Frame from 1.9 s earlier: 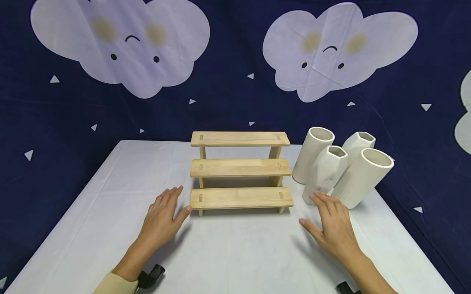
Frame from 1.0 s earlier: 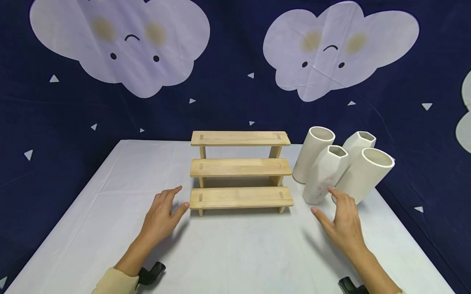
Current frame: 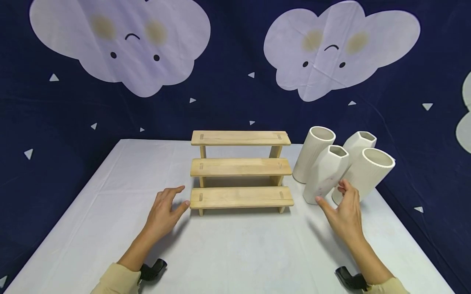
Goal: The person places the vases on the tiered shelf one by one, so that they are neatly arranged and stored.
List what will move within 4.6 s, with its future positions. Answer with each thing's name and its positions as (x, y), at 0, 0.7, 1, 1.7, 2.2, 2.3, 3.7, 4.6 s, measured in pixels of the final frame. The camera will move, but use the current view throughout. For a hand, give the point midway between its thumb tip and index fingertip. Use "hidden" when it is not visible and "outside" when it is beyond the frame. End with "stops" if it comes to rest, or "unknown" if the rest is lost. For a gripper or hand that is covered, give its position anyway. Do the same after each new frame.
left hand: (187, 195) (189, 196) (191, 196) (194, 195) stops
right hand: (331, 191) (330, 181) (329, 180) (325, 179) (324, 179) (324, 179) (323, 180) (322, 182)

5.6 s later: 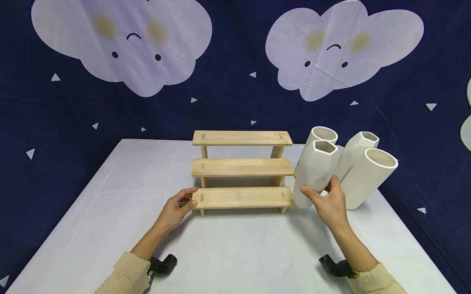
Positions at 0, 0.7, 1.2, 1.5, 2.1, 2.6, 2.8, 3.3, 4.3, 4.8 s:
white faceted vase: (315, 172) (295, 166) (279, 161) (269, 157) (252, 149) (238, 142) (233, 140) (224, 137) (214, 134) (213, 133)
right hand: (312, 181) (293, 173) (277, 168) (267, 166) (250, 156) (237, 149) (233, 147) (224, 142) (215, 138) (214, 137)

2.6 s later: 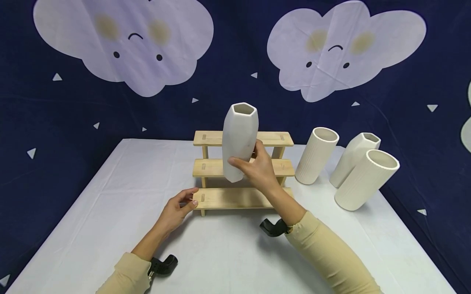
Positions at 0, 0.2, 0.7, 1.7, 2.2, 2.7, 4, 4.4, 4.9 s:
white faceted vase: (239, 142) (235, 140) (225, 137) (215, 134) stops
right hand: (238, 149) (234, 147) (225, 142) (216, 138) (215, 138) (217, 140) (264, 157) (280, 166) (298, 176)

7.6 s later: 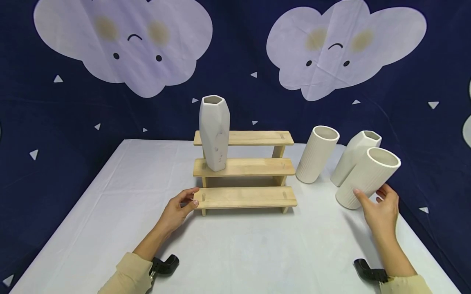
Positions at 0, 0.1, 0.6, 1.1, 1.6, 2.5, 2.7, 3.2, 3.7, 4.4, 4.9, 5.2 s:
white cylindrical vase: (368, 178) (368, 178) (368, 178) (368, 178) (368, 178) (367, 181) (364, 182) (355, 180) (345, 177) (323, 166) (310, 156) (298, 150)
right hand: (370, 186) (370, 186) (368, 184) (366, 183) (366, 183) (365, 186) (362, 188) (351, 187) (340, 185) (318, 173) (304, 163) (295, 157)

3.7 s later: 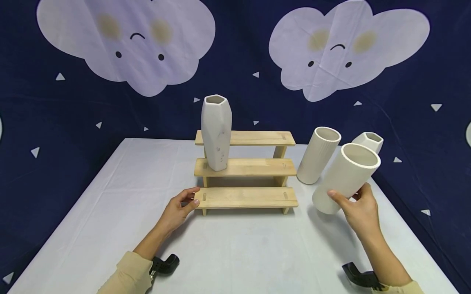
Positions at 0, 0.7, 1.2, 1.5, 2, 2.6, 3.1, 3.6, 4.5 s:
white cylindrical vase: (347, 178) (325, 167) (312, 157) (301, 151) (284, 145) (275, 140) (271, 138) stops
right hand: (342, 187) (320, 173) (306, 163) (297, 158) (282, 151) (274, 147) (271, 143) (269, 142) (273, 143)

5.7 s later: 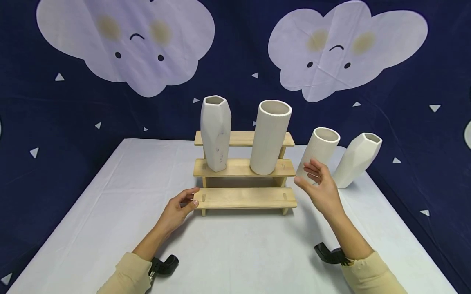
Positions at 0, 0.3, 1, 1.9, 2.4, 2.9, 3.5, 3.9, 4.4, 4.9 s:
right hand: (304, 169) (309, 173) (321, 176) (324, 167) (320, 162) stops

